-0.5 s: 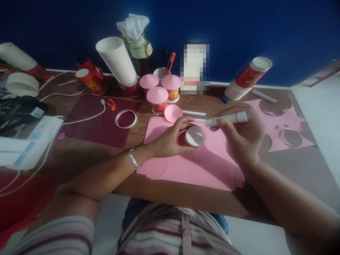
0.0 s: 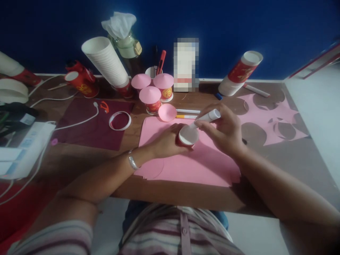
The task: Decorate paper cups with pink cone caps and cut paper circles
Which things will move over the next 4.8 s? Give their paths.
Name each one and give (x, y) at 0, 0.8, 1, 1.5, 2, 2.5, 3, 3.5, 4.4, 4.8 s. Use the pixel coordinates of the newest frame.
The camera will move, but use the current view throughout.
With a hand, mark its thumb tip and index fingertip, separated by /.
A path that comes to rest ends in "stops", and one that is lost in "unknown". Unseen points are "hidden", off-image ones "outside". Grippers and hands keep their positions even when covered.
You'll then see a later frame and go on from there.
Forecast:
white glue tube: (207, 118) (201, 122) (200, 122) (200, 121) (206, 115) (209, 117) (207, 116) (211, 118) (209, 122) (213, 118)
left hand: (193, 150)/(191, 136) (190, 150)/(192, 133) (190, 150)/(192, 133) (190, 149)/(194, 134) (190, 149)/(195, 132) (190, 145)/(190, 126) stops
right hand: (193, 123)/(202, 121) (190, 126)/(195, 123) (189, 126)/(194, 124) (188, 124)/(195, 122) (191, 120)/(199, 121) (192, 121)/(204, 122) (191, 120)/(204, 123) (195, 120)/(207, 123) (196, 122)/(206, 126) (196, 120)/(208, 123)

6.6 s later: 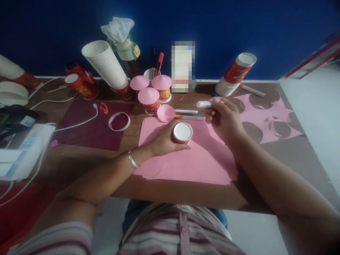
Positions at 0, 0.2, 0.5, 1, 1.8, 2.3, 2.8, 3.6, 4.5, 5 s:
white glue tube: (209, 104) (208, 108) (206, 118) (205, 117) (188, 126) (185, 121) (187, 124) (193, 114) (189, 113) (188, 116)
left hand: (190, 148)/(186, 125) (190, 146)/(186, 127) (189, 146)/(185, 126) (190, 147)/(186, 126) (192, 136)/(192, 120) (188, 127)/(183, 119) (188, 128)/(183, 123) (165, 140)/(166, 136) (175, 106)/(172, 111) (180, 116)/(174, 112)
right hand: (212, 98)/(213, 106) (208, 102)/(212, 109) (197, 115)/(205, 116) (198, 112)/(204, 115) (202, 113)/(187, 120) (195, 132)/(202, 121) (193, 134)/(196, 130) (201, 120)/(207, 116) (198, 121)/(203, 116) (197, 125)/(200, 122)

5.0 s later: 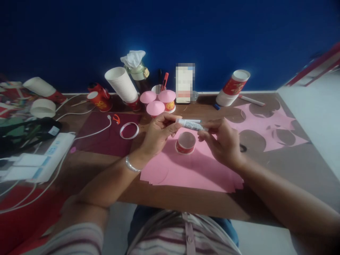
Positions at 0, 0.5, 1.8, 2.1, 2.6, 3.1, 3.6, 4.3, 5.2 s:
pink paper cone cap: (171, 121) (171, 121) (171, 121) (171, 121) (170, 121) (189, 113) (183, 139) stops
left hand: (183, 125)/(179, 122) (181, 143)/(180, 126) (160, 128)/(158, 128) (162, 131)/(161, 130) (163, 133)/(164, 132) (167, 129)/(167, 123) (177, 139)/(171, 144) (177, 139)/(172, 143) (179, 141)/(171, 145)
right hand: (199, 133)/(201, 130) (203, 125)/(204, 123) (176, 129)/(177, 128) (177, 123)/(179, 128) (176, 123)/(176, 127) (200, 113)/(202, 119) (194, 137)/(199, 144) (192, 140)/(198, 148) (191, 141)/(196, 148)

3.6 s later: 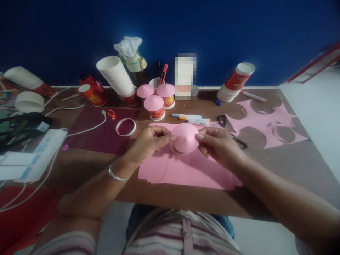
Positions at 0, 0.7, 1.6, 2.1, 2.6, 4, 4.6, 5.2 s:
right hand: (196, 134)/(201, 142) (193, 137)/(199, 146) (191, 138)/(196, 146) (192, 138)/(197, 146) (192, 139)/(197, 146) (192, 139)/(197, 147) (198, 135)/(198, 127) (183, 150)/(181, 132)

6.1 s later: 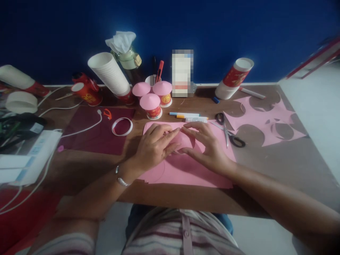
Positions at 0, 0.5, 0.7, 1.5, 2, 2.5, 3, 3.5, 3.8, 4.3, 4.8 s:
left hand: (180, 145)/(183, 128) (180, 147)/(183, 129) (181, 147)/(183, 130) (177, 135)/(172, 143) (178, 136)/(169, 142) (178, 136)/(168, 142) (179, 136)/(169, 142) (179, 137)/(170, 141) (178, 134)/(172, 140) (181, 128)/(177, 134) (181, 129)/(176, 135)
right hand: (181, 150)/(179, 129) (181, 149)/(178, 130) (182, 149)/(178, 130) (180, 150)/(178, 130) (192, 132)/(188, 123) (192, 129)/(186, 123) (183, 150)/(176, 127) (179, 153)/(174, 129) (178, 152)/(174, 130) (179, 152)/(176, 126) (178, 152)/(176, 125)

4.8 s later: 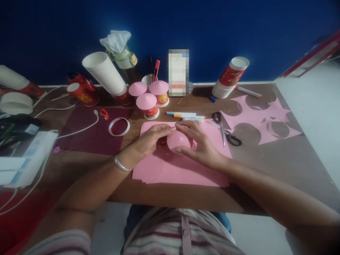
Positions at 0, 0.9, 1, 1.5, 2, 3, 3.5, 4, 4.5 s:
left hand: (177, 129)/(172, 134) (177, 136)/(166, 138) (177, 136)/(166, 138) (175, 145)/(169, 130) (178, 149)/(175, 133) (174, 134)/(164, 141) (176, 135)/(165, 141) (184, 162)/(178, 120) (178, 147)/(180, 124)
right hand: (175, 151)/(172, 125) (181, 147)/(176, 121) (181, 147)/(176, 121) (177, 154)/(173, 124) (176, 152)/(172, 127) (188, 129)/(191, 131) (185, 133)/(185, 128) (176, 162)/(177, 126) (180, 147)/(174, 127)

